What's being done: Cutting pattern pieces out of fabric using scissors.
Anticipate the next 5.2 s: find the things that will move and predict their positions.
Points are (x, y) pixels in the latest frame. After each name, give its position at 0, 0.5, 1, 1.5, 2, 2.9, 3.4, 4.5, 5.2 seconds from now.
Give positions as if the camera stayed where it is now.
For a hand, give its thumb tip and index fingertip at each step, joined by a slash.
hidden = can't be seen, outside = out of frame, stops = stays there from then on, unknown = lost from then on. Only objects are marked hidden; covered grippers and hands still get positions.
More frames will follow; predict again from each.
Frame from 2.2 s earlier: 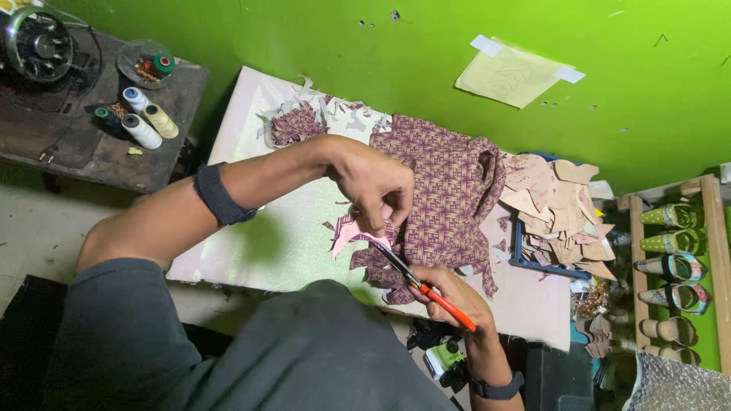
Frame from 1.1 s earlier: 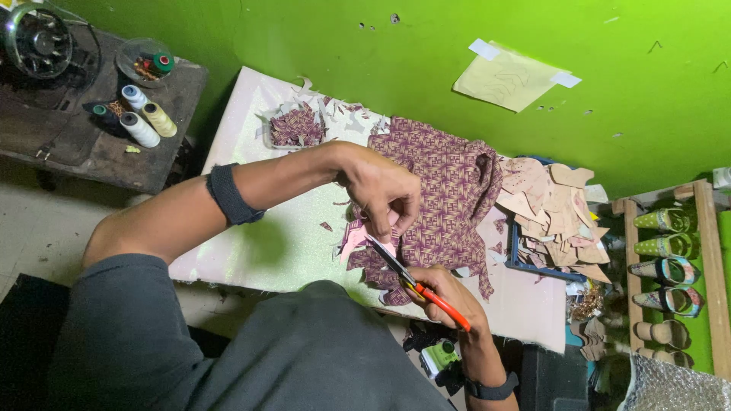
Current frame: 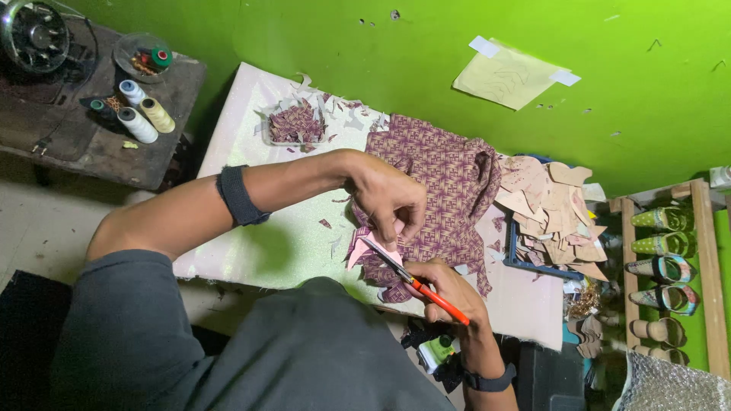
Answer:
orange-handled scissors: (412, 280) (413, 281) (435, 267) (433, 224) (443, 229) (422, 259) (418, 247) (443, 219) (461, 209)
small pink pattern piece with fabric: (364, 244) (372, 249) (369, 159) (406, 197) (396, 199) (397, 207) (402, 201) (401, 189) (398, 200)
left hand: (385, 251)/(392, 245) (387, 251)/(397, 247) (364, 146)/(363, 138) (402, 196)/(403, 188) (390, 197)/(393, 175) (392, 209)/(398, 181) (391, 211)/(377, 180) (396, 191)/(371, 151) (384, 199)/(380, 184)
right hand: (422, 316)/(423, 289) (422, 317)/(420, 287) (421, 293)/(430, 269) (403, 218)/(416, 204) (421, 234)/(432, 222) (410, 273)/(420, 256) (406, 262)/(417, 242) (426, 234)/(415, 224) (414, 206)/(434, 207)

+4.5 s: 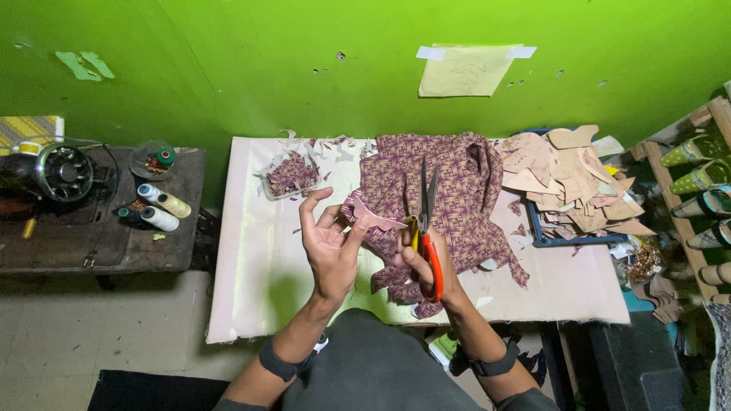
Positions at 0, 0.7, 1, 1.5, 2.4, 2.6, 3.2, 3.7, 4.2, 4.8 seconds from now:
orange-handled scissors: (425, 231) (437, 217) (438, 222) (431, 227) (417, 229) (417, 230) (420, 230) (396, 267) stops
small pink pattern piece with fabric: (369, 216) (375, 225) (376, 243) (384, 251) (367, 231) (367, 231) (361, 225) (345, 205) stops
left hand: (364, 220)/(332, 191) (362, 228)/(356, 216) (368, 252)/(361, 225) (375, 264)/(382, 235) (371, 234)/(369, 224) (374, 240)/(369, 224) (371, 233)/(360, 218) (354, 210)/(337, 202) (360, 215)/(344, 205) (360, 216)/(345, 203)
right hand: (410, 250)/(402, 242) (392, 226)/(411, 221) (394, 230)/(415, 231) (393, 242)/(405, 229) (382, 239)/(397, 231) (385, 239)/(402, 231) (383, 239)/(401, 232) (390, 280)/(387, 277) (383, 275)/(384, 273) (380, 270)/(386, 267)

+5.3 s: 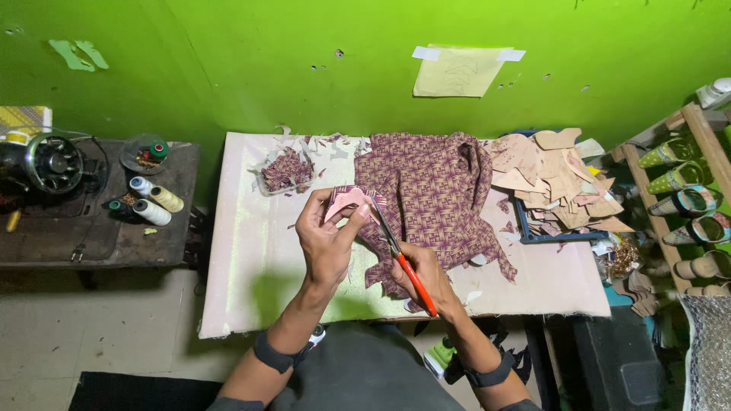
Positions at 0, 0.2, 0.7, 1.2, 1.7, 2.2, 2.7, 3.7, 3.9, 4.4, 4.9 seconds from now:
orange-handled scissors: (400, 256) (400, 256) (396, 255) (406, 249) (398, 254) (404, 261) (403, 260) (430, 234) (424, 236) (397, 261) (402, 261)
small pink pattern piece with fabric: (348, 200) (349, 200) (354, 200) (351, 199) (362, 211) (361, 214) (369, 221) (382, 241) (376, 232) (373, 220) (376, 221)
left hand: (364, 208)/(352, 195) (364, 209)/(352, 195) (367, 209)/(353, 195) (362, 209)/(349, 193) (371, 221)/(360, 204) (368, 225)/(358, 206) (376, 234)/(370, 215) (385, 248)/(385, 238) (378, 236)/(378, 227) (374, 219)/(372, 211) (376, 220)/(375, 215)
right hand: (387, 265)/(399, 266) (389, 267)/(403, 270) (386, 269)/(395, 274) (401, 267)/(399, 270) (394, 272)/(396, 272) (396, 273)/(407, 278) (392, 278)/(399, 270) (394, 243)/(407, 236) (391, 246)/(404, 241) (393, 275)/(382, 275) (399, 275)/(397, 280)

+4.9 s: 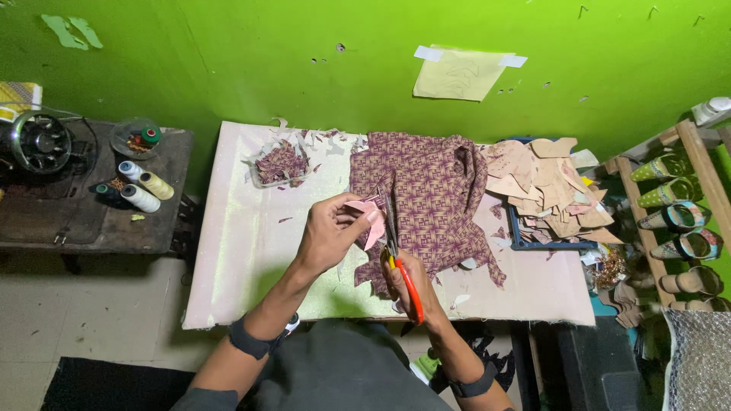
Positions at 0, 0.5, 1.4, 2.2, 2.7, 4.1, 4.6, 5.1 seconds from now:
orange-handled scissors: (396, 258) (397, 257) (405, 270) (403, 271) (406, 272) (402, 264) (404, 258) (423, 241)
small pink pattern piece with fabric: (372, 217) (377, 218) (371, 224) (369, 228) (371, 230) (377, 235) (378, 233) (375, 257)
left hand: (373, 216)/(371, 211) (377, 216)/(375, 210) (373, 223)/(375, 218) (373, 228)/(374, 223) (370, 232)/(372, 228) (380, 234)/(383, 226) (379, 232)/(382, 224) (379, 256)/(375, 252)
right hand: (394, 272)/(390, 277) (401, 269)/(387, 278) (392, 273)/(400, 279) (392, 284)/(405, 281) (395, 296)/(409, 282) (403, 290)/(393, 279) (403, 283)/(402, 284) (388, 249)/(398, 241)

